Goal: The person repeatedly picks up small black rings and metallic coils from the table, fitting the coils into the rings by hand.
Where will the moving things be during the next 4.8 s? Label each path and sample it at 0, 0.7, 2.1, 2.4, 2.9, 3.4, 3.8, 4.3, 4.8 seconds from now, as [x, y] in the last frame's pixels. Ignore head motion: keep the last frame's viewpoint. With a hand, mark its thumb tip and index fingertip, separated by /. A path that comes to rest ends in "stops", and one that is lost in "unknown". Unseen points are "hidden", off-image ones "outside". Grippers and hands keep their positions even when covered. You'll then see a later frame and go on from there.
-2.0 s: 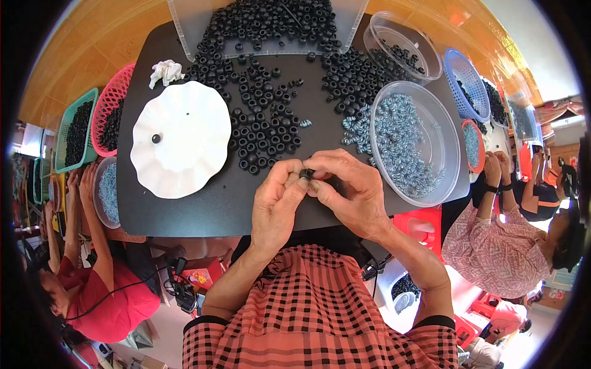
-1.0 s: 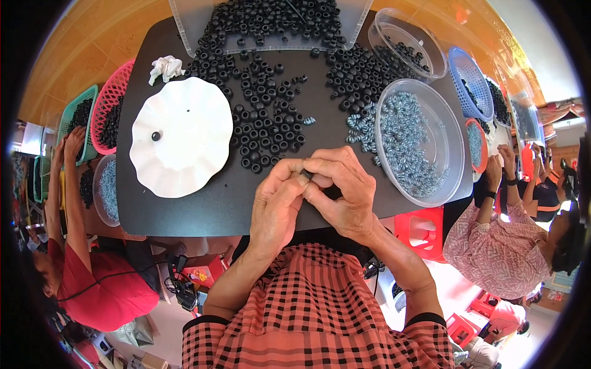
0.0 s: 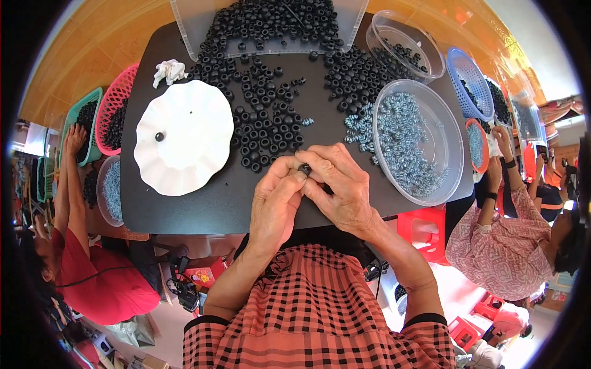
black plastic ring: [305, 169] [308, 170] [310, 187] [311, 195] [309, 191] [304, 177] [310, 179] stops
left hand: [296, 175]/[306, 162] [303, 174]/[313, 164] [303, 191]/[315, 185] [307, 200]/[315, 193] [304, 195]/[314, 188] [297, 181]/[310, 172] [305, 181]/[313, 172] [305, 180]/[319, 169] [306, 180]/[319, 171]
right hand: [306, 180]/[302, 153] [316, 177]/[310, 161] [299, 156]/[291, 148] [281, 160]/[272, 154] [282, 153]/[273, 146] [318, 180]/[308, 169] [327, 182]/[313, 169] [324, 184]/[314, 168] [317, 187]/[315, 165]

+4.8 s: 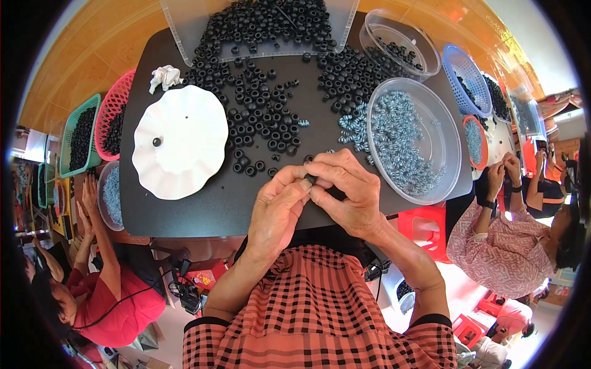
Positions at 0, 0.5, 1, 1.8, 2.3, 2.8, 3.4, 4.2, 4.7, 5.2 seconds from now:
black plastic ring: [309, 179] [311, 176] [327, 169] [421, 41] hidden hidden hidden hidden hidden hidden
black plastic ring: hidden hidden hidden hidden hidden [293, 103] [304, 157] [301, 176] [306, 176] [307, 170]
small metallic coil: hidden hidden hidden hidden hidden hidden hidden hidden [426, 113] [312, 166]
small black plastic plug: [311, 177] [313, 174] [327, 169] hidden hidden hidden hidden hidden hidden hidden
left hand: [301, 181]/[314, 172] [300, 179]/[312, 173] [288, 171]/[305, 166] [309, 183]/[321, 181] [315, 186]/[326, 185] [311, 181]/[323, 181] [292, 163]/[302, 151] [295, 179]/[303, 168] [300, 180]/[308, 169] [301, 172]/[311, 165]
right hand: [312, 187]/[309, 165] [307, 182]/[306, 159] [319, 173]/[322, 159] [424, 43]/[424, 42] [304, 85]/[296, 79] [303, 111]/[289, 97] [315, 167]/[305, 150] [439, 125]/[434, 115] [428, 121]/[425, 109] [320, 166]/[313, 161]

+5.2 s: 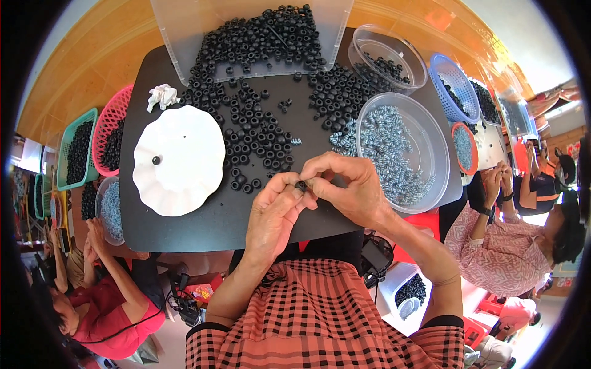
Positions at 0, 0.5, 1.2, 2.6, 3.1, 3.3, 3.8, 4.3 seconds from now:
small black plastic plug: [289, 101] [289, 101] [292, 109] [307, 185] [306, 185] [305, 184] [306, 186] [307, 189]
right hand: [313, 182]/[306, 177] [307, 187]/[304, 181] [301, 114]/[296, 105] [317, 187]/[307, 179] [316, 193]/[305, 180] [313, 200]/[302, 180] [305, 194]/[301, 182] [302, 195]/[300, 177]

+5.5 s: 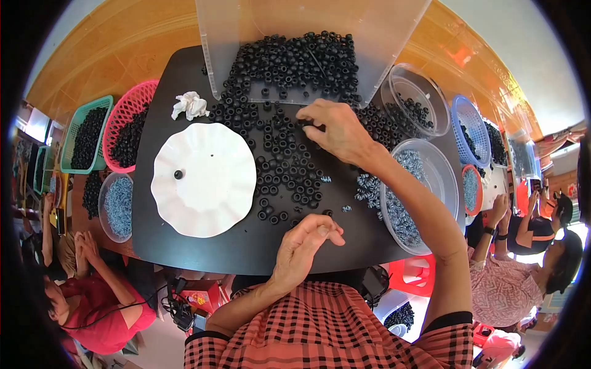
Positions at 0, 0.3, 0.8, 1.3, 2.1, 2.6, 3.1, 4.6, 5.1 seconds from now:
black plastic ring: [302, 122] [307, 136] [325, 217] [328, 230] [328, 232] [328, 226] [324, 225] stops
small metallic coil: hidden hidden hidden hidden hidden [390, 164] [324, 220] hidden hidden
small black plastic plug: [311, 140] [311, 140] [311, 140] [311, 140] [311, 140] [311, 140] [311, 140] [332, 212] [324, 219]
left hand: [321, 227]/[334, 230] [320, 227]/[333, 228] [311, 217]/[325, 207] [313, 229]/[324, 219] [318, 232]/[326, 225] [319, 228]/[330, 223] [314, 224]/[329, 216] [312, 221]/[326, 215] [309, 218]/[322, 211]
right hand: [312, 126]/[306, 116] [313, 142]/[310, 131] [328, 223]/[328, 209] [331, 235]/[329, 223] [423, 158]/[420, 154] [399, 169]/[393, 158] [328, 225]/[327, 218] [336, 218]/[332, 211] [332, 223]/[330, 216]

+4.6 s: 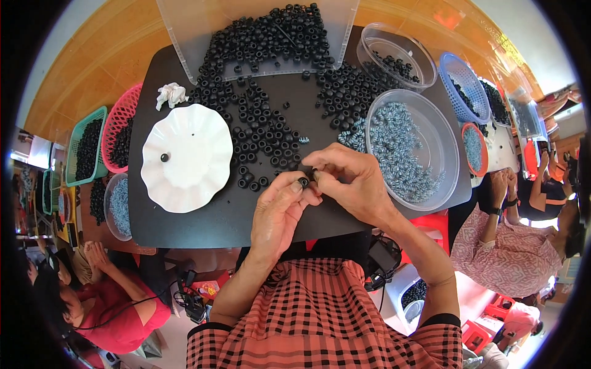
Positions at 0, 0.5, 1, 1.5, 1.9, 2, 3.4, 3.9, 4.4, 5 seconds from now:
small black plastic plug: [313, 173] [305, 180] [304, 182] [311, 180] [312, 179] [312, 178] hidden [309, 177] [311, 179] [315, 180]
left hand: [293, 185]/[308, 177] [290, 182]/[304, 173] [293, 185]/[306, 174] [299, 185]/[312, 173] [297, 186]/[308, 173] [298, 185]/[310, 173] [295, 182]/[311, 174] [296, 181]/[309, 170] [294, 179]/[308, 170] [276, 179]/[297, 178]
right hand: [318, 178]/[312, 172] [313, 183]/[309, 176] [312, 185]/[308, 175] [317, 186]/[314, 174] [315, 185]/[310, 175] [315, 186]/[309, 173] [307, 188]/[303, 172] [307, 188]/[303, 163] [306, 184]/[304, 165] [311, 187]/[310, 168]

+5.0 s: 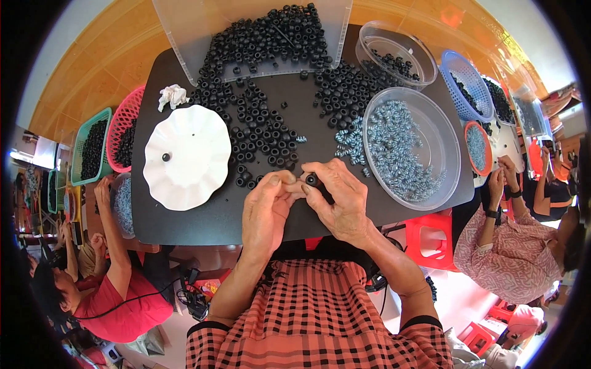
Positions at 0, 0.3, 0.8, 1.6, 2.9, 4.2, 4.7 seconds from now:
black plastic ring: [311, 180] [333, 160] [409, 48] hidden hidden hidden hidden
small black plastic plug: [311, 180] [333, 160] hidden hidden hidden hidden hidden
left hand: [274, 178]/[295, 178] [275, 181]/[295, 181] [285, 185]/[305, 185] [297, 192]/[314, 192] [295, 189]/[312, 191] [300, 197]/[299, 180] [297, 201]/[303, 193]
right hand: [308, 186]/[307, 167] [330, 164]/[326, 149] [411, 48]/[412, 43] [310, 80]/[307, 79] [320, 112]/[311, 103] [307, 192]/[309, 185] [375, 162]/[373, 157]

